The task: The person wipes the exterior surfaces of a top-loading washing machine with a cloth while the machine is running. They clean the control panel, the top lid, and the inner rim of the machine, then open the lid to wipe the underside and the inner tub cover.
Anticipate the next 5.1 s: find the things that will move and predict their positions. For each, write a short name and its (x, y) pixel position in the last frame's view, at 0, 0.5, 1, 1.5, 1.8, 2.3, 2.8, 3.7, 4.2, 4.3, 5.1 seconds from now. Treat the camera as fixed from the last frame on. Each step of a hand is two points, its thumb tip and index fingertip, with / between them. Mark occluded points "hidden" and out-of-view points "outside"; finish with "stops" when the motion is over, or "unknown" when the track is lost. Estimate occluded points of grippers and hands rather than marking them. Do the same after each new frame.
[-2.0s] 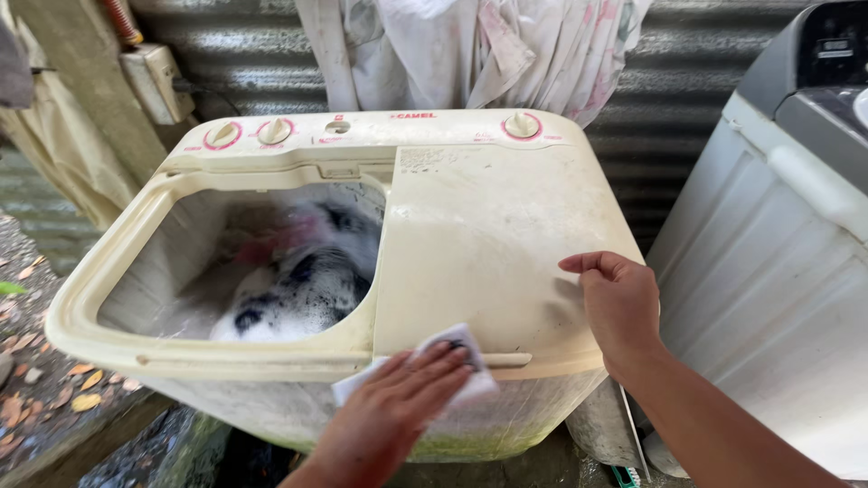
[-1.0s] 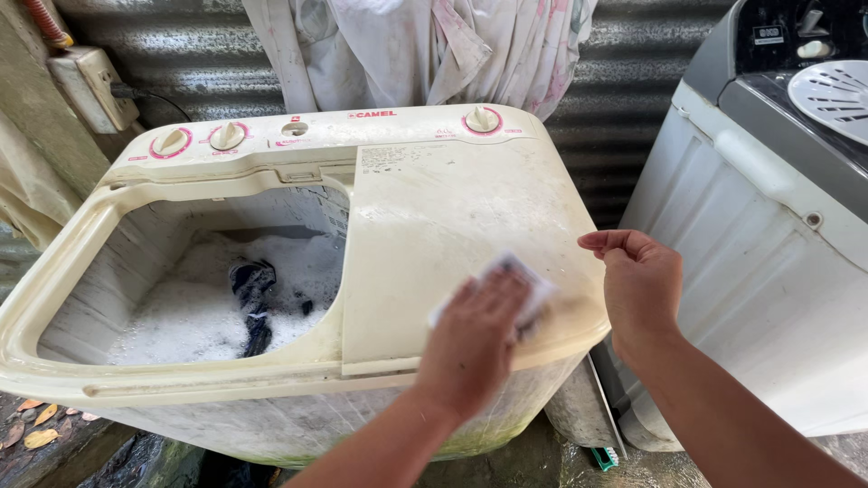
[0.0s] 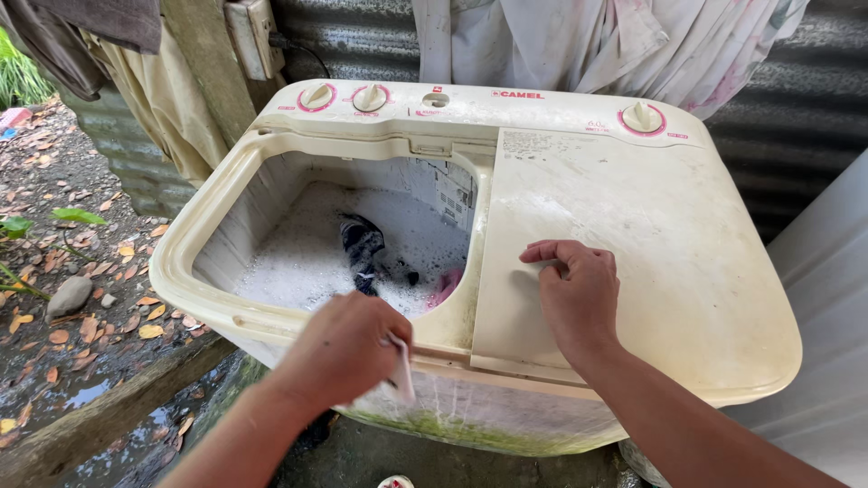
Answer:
white cloth with black markings: (399, 369) (424, 358) (258, 273) (142, 271) (194, 245) (220, 119) (241, 113) (321, 81) (239, 82) (269, 144) (353, 80)
left hand: (396, 349)/(410, 360) (427, 388)/(456, 357) (226, 309)/(239, 267) (133, 293)/(124, 245) (192, 272)/(202, 233) (222, 125)/(214, 96) (246, 102)/(250, 94) (315, 86)/(331, 78) (250, 96)/(249, 97) (268, 107)/(262, 106) (348, 101)/(362, 78)
right hand: (551, 272)/(524, 266) (542, 280)/(521, 274) (537, 280)/(516, 275) (459, 258)/(441, 253) (476, 228)/(460, 219) (483, 195)/(488, 167) (481, 193)/(485, 170) (479, 199)/(478, 176) (483, 200)/(481, 178) (483, 198)/(481, 179) (501, 173)/(493, 160)

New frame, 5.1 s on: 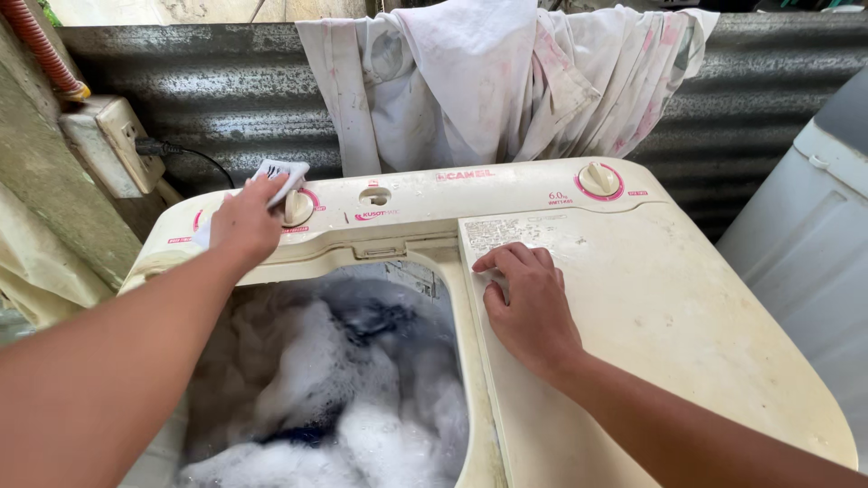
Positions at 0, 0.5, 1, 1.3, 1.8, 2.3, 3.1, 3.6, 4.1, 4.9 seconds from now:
white cloth with black markings: (271, 184) (254, 194) (286, 217) (260, 172) (271, 210) (270, 185) (298, 183) (211, 276) (270, 133) (318, 177)
left hand: (271, 210)/(282, 178) (225, 216)/(249, 188) (284, 248)/(299, 227) (265, 186)/(265, 163) (263, 222)/(286, 211) (273, 204)/(279, 178) (303, 215)/(299, 205) (299, 237)/(295, 231) (262, 164)/(268, 134) (360, 193)/(342, 161)

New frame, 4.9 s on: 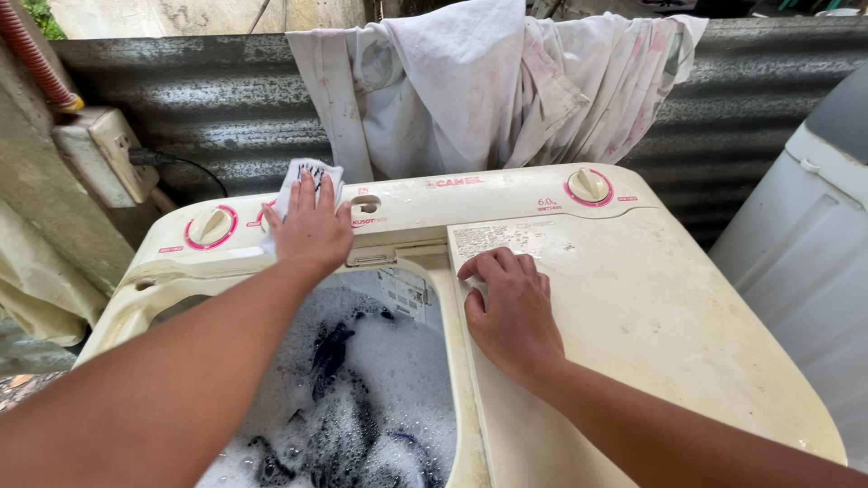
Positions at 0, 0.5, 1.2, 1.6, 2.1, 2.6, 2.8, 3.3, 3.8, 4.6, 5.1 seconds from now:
white cloth with black markings: (308, 187) (319, 185) (383, 191) (322, 182) (314, 177) (317, 181) (368, 193) (463, 200) (383, 184) (452, 176) (351, 163)
left hand: (350, 203)/(332, 172) (343, 200)/(324, 171) (401, 211)/(385, 182) (341, 202)/(323, 178) (385, 161)/(314, 163) (358, 192)/(325, 168) (343, 233)/(359, 195) (427, 239)/(456, 202) (394, 229)/(387, 181) (457, 215)/(459, 184) (365, 195)/(356, 169)
right hand: (476, 294)/(467, 279) (476, 297)/(466, 281) (476, 300)/(468, 291) (469, 297)/(460, 289) (482, 300)/(469, 291) (480, 301)/(469, 297) (486, 295)/(475, 293) (527, 235)/(512, 224) (462, 233)/(474, 199) (465, 225)/(477, 183) (465, 226)/(478, 185)

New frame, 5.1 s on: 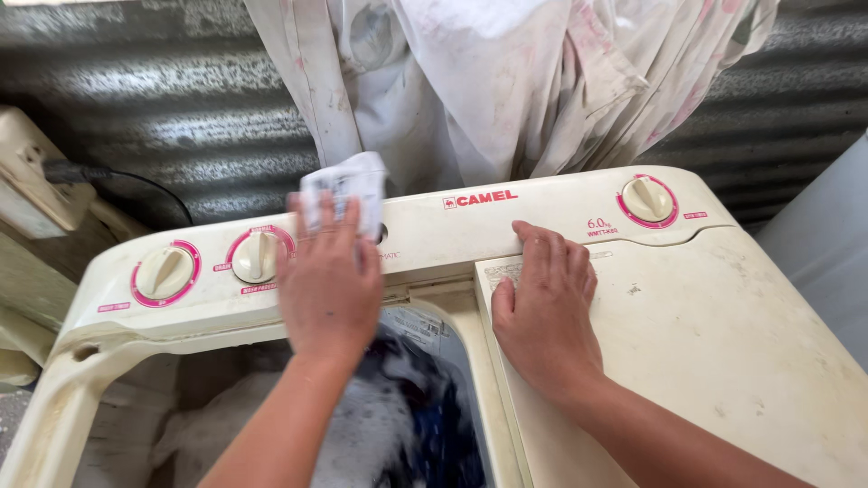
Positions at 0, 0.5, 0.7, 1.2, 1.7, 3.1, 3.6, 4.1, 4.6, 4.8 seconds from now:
white cloth with black markings: (343, 194) (563, 179) (649, 222) (643, 218) (581, 155) (611, 166) (673, 182) (673, 194) (789, 125) (771, 244)
left hand: (365, 239)/(350, 199) (565, 225)/(571, 178) (632, 276)/(653, 236) (626, 272)/(642, 230) (591, 197)/(618, 151) (588, 196)/(599, 159) (650, 165)/(665, 162) (635, 175)/(670, 196) (724, 134)/(779, 110) (723, 243)/(774, 245)
right hand: (504, 282)/(521, 226) (716, 330)/(750, 263) (798, 326)/(838, 271) (815, 324)/(838, 278) (830, 323)/(833, 287) (827, 328)/(823, 298) (827, 327)/(829, 296) (827, 328)/(823, 298) (827, 323)/(827, 296) (826, 320)/(830, 292)

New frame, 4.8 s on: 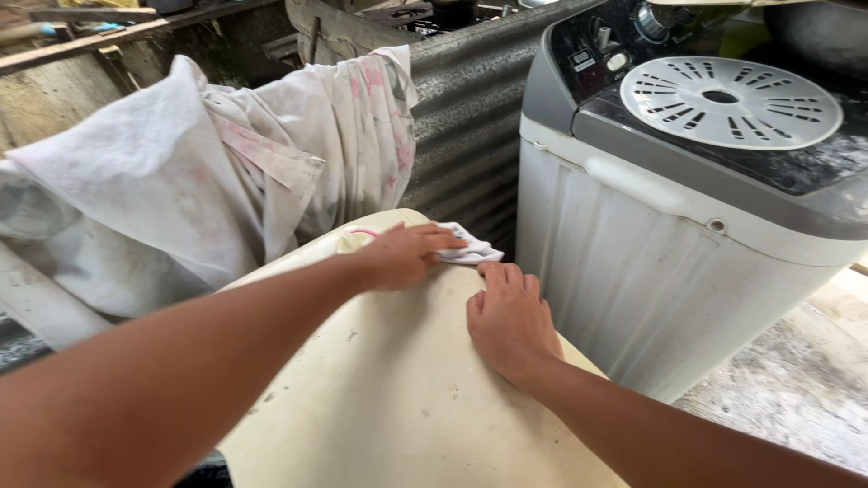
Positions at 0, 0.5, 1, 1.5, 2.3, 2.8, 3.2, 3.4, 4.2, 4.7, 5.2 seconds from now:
white cloth with black markings: (461, 245) (428, 214) (412, 218) (377, 219) (393, 225) (319, 235) (312, 261) (302, 262) (299, 248) (349, 267) (362, 264)
left hand: (431, 258)/(464, 245) (422, 240)/(423, 223) (432, 239)/(403, 211) (417, 239)/(404, 190) (414, 252)/(402, 218) (285, 272)/(306, 243) (347, 294)/(358, 265) (346, 279)/(355, 258) (333, 275)/(347, 253) (377, 306)/(384, 279) (385, 295)/(403, 275)
right hand: (480, 295)/(487, 271) (497, 289)/(505, 244) (503, 293)/(526, 232) (502, 299)/(519, 243) (499, 299)/(516, 246) (494, 300)/(514, 249) (495, 301)/(511, 254) (493, 301)/(508, 257) (493, 301)/(507, 262) stops

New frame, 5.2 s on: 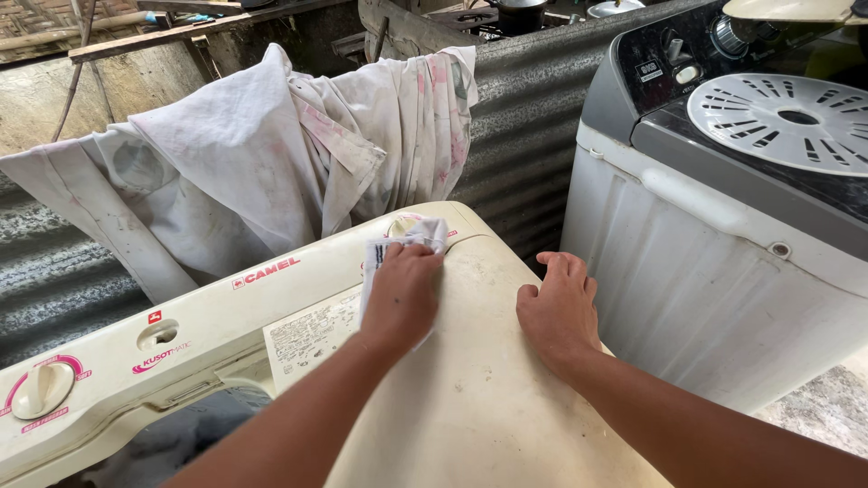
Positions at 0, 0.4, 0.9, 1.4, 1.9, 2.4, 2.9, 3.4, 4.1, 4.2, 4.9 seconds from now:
white cloth with black markings: (406, 245) (404, 214) (387, 210) (350, 249) (385, 204) (372, 226) (385, 255) (386, 258) (394, 265) (372, 260) (398, 261)
left hand: (424, 277)/(443, 260) (388, 233)/(406, 220) (377, 200)/(384, 199) (366, 191)/(377, 178) (372, 209)/(389, 202) (368, 206)/(381, 199) (394, 214)/(395, 212) (394, 214)/(395, 212) (395, 220)/(399, 219) (383, 212)/(385, 208) (393, 215)/(398, 215)

